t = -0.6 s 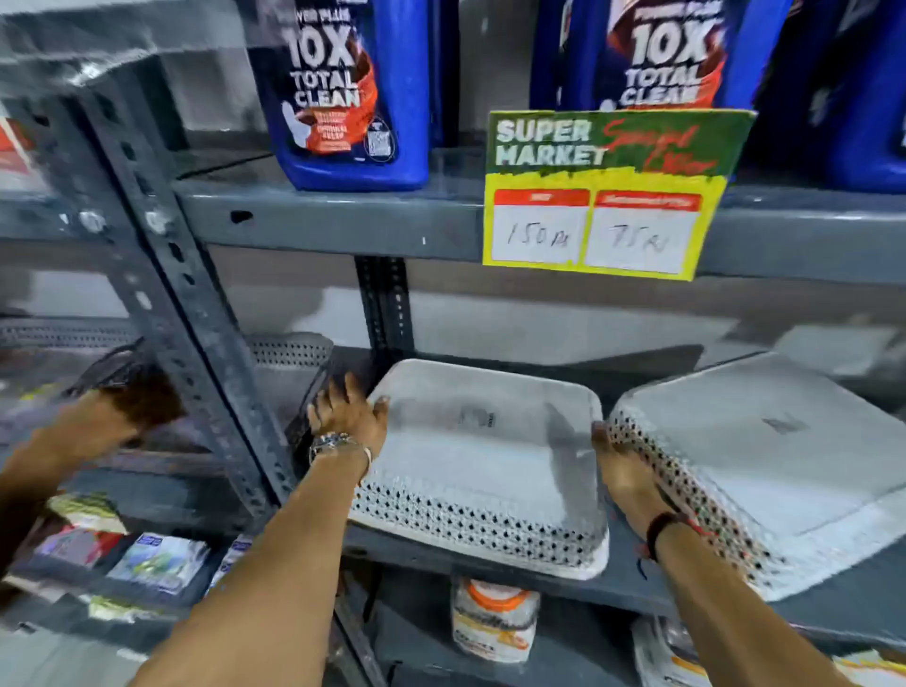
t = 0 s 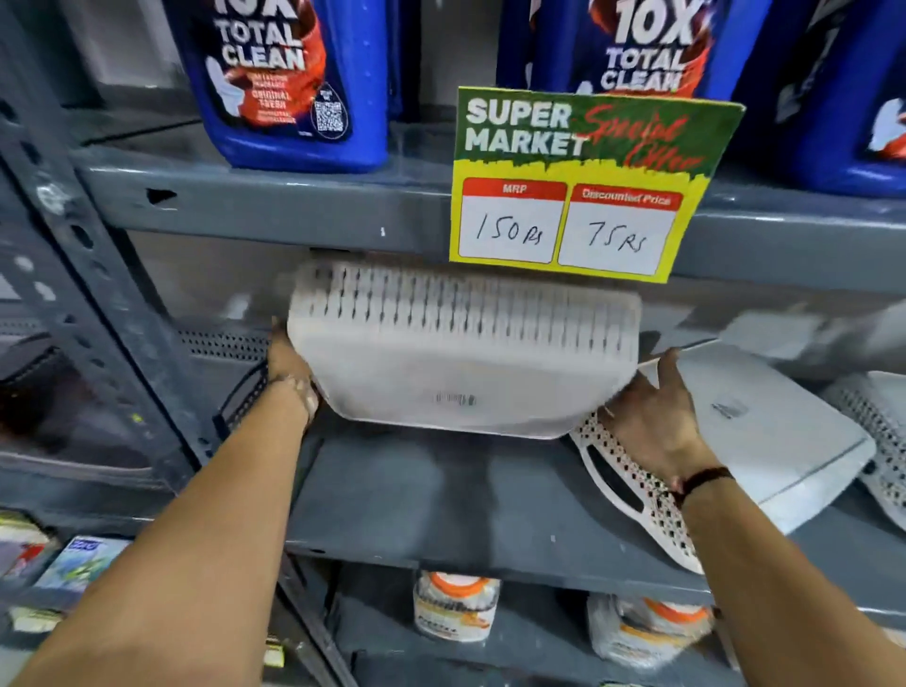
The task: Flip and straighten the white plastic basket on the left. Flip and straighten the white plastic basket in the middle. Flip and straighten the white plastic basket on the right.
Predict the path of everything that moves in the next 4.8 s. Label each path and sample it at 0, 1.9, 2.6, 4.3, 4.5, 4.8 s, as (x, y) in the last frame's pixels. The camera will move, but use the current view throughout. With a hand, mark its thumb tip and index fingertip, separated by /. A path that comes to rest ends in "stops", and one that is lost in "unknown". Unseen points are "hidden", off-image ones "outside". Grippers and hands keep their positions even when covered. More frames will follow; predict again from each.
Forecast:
white perforated plastic basket: (464, 350) (457, 445) stops
white perforated plastic basket: (750, 439) (769, 448) (867, 426) (746, 470) stops
white perforated plastic basket: (878, 436) (878, 436) (878, 436) (844, 471) (902, 393) outside
right hand: (646, 359)/(601, 340) (809, 387)/(796, 397) outside/(895, 409) outside outside outside

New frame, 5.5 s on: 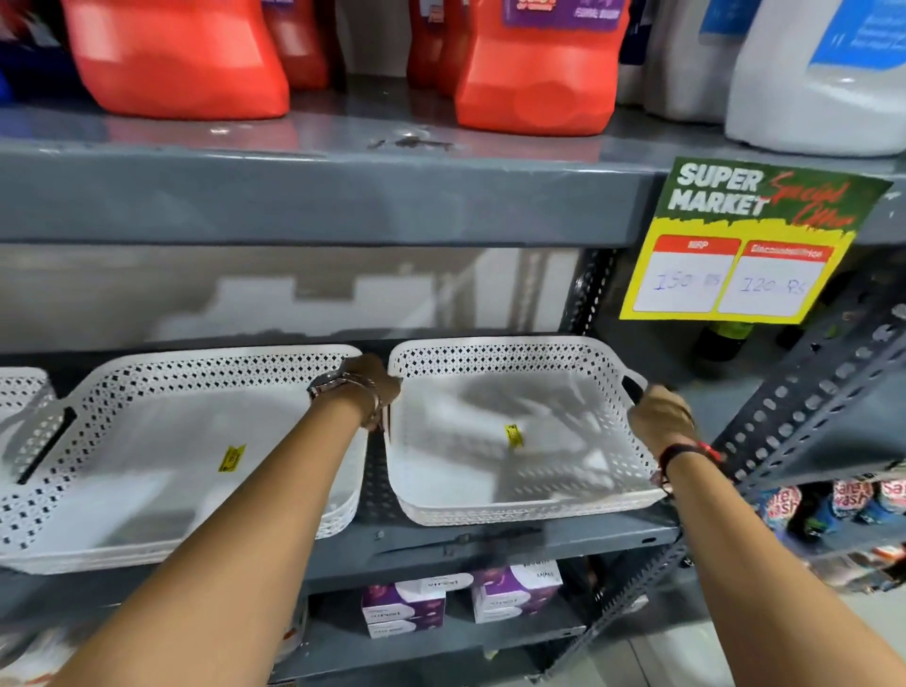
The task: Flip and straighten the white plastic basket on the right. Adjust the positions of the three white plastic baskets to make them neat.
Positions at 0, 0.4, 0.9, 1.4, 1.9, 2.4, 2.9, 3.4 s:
white perforated plastic basket: (205, 453) (210, 455) (220, 452) (228, 437) (225, 443) (214, 466) stops
white perforated plastic basket: (515, 428) (556, 425) stops
left hand: (389, 375)/(373, 388) (113, 405)/(85, 365) (9, 440)/(27, 422) (41, 425)/(54, 376) (33, 438)/(46, 386) (10, 457)/(26, 403) (6, 460)/(22, 406) (12, 458)/(29, 404)
right hand: (626, 396)/(632, 387) (346, 400)/(387, 372) (360, 411)/(366, 377) (363, 403)/(363, 359) (364, 413)/(364, 367) (357, 426)/(360, 382) stops

